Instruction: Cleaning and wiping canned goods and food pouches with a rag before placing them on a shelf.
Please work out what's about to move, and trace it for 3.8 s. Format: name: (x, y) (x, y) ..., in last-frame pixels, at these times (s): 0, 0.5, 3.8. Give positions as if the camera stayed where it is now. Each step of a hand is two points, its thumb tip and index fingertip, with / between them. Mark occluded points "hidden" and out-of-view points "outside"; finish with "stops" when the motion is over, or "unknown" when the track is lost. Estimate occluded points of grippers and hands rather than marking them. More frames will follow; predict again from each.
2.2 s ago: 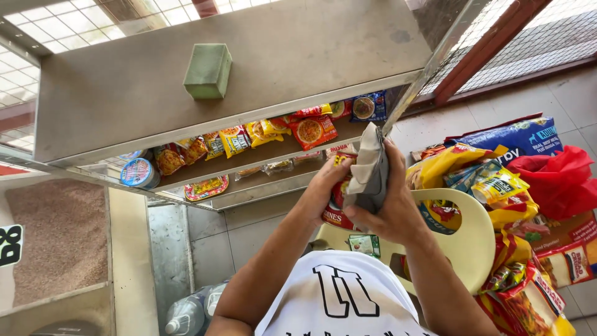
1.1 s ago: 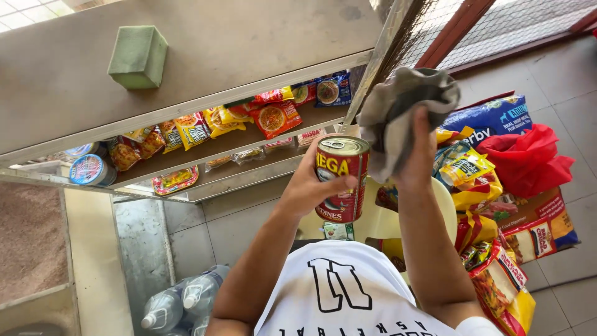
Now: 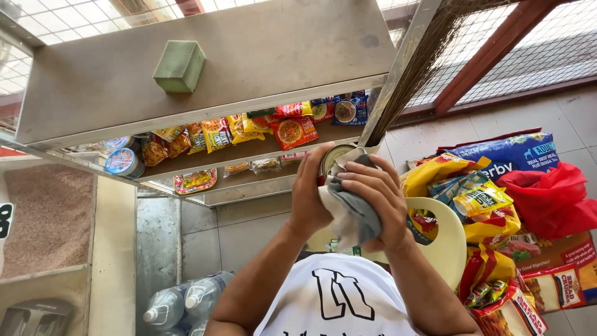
red sardine can: (338, 168) (312, 165) outside
gray and white rag: (352, 205) (416, 175) (376, 227)
left hand: (352, 184)/(336, 146) (297, 149)/(303, 145) outside
right hand: (365, 246)/(342, 177) (437, 179)/(429, 168) (384, 223)/(380, 227)

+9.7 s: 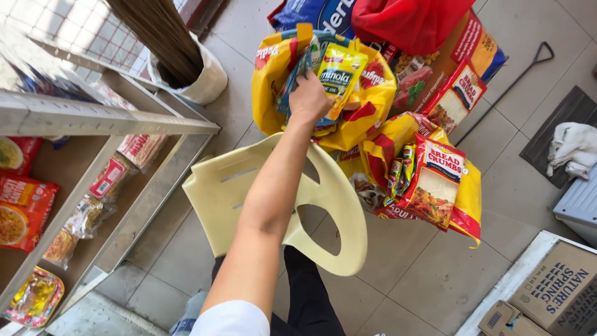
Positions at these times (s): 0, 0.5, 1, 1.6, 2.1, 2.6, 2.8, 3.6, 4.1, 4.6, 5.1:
yellow Minola oil pouch: (340, 78) (335, 60) (272, 303) outside outside outside outside outside outside outside outside
left hand: (336, 99)/(307, 76) (338, 86)/(329, 73) outside/(260, 269) outside outside outside outside outside outside outside outside

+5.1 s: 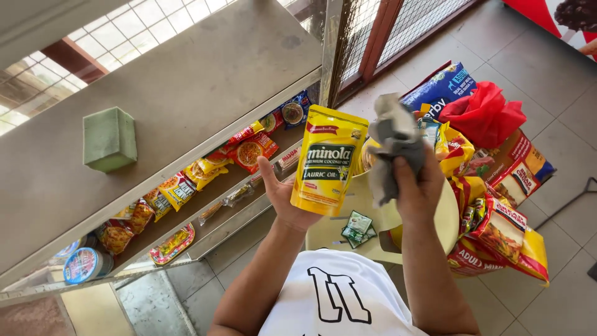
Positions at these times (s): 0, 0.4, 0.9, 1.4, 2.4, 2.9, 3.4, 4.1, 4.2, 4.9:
gray and white rag: (395, 145) (325, 169) (319, 157) (321, 159) (326, 210) (327, 174) (399, 121) (341, 170) (326, 190) (335, 207)
yellow Minola oil pouch: (328, 161) (318, 168) (305, 171) (310, 168) (339, 160) (324, 188) (334, 175) (331, 197) (338, 148) (331, 159)
left hand: (259, 163)/(320, 156) (252, 163)/(311, 160) (246, 171)/(305, 157) (247, 176)/(308, 153) (270, 169)/(337, 152) (267, 172)/(331, 158) (263, 174)/(323, 155) (278, 181)/(325, 159) (277, 177)/(318, 156) (267, 176)/(323, 158)
right hand: (395, 162)/(398, 144) (328, 187)/(327, 163) (322, 175)/(322, 149) (321, 185)/(318, 156) (332, 217)/(320, 199) (325, 189)/(317, 166) (400, 117)/(392, 109) (338, 184)/(330, 151) (332, 207)/(319, 171) (349, 216)/(324, 188)

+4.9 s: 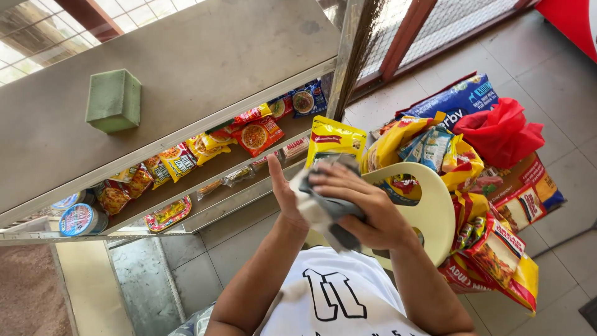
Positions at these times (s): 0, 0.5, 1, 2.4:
gray and white rag: (326, 203) (364, 179) (344, 198) (354, 166)
yellow Minola oil pouch: (333, 154) (343, 163) (357, 152) (350, 155)
left hand: (266, 161)/(324, 152) (284, 168)/(338, 158) (290, 177)/(345, 159) (294, 160)/(346, 147)
right hand: (339, 214)/(319, 182) (360, 180)/(356, 175) (349, 215)/(332, 191) (356, 186)/(343, 158)

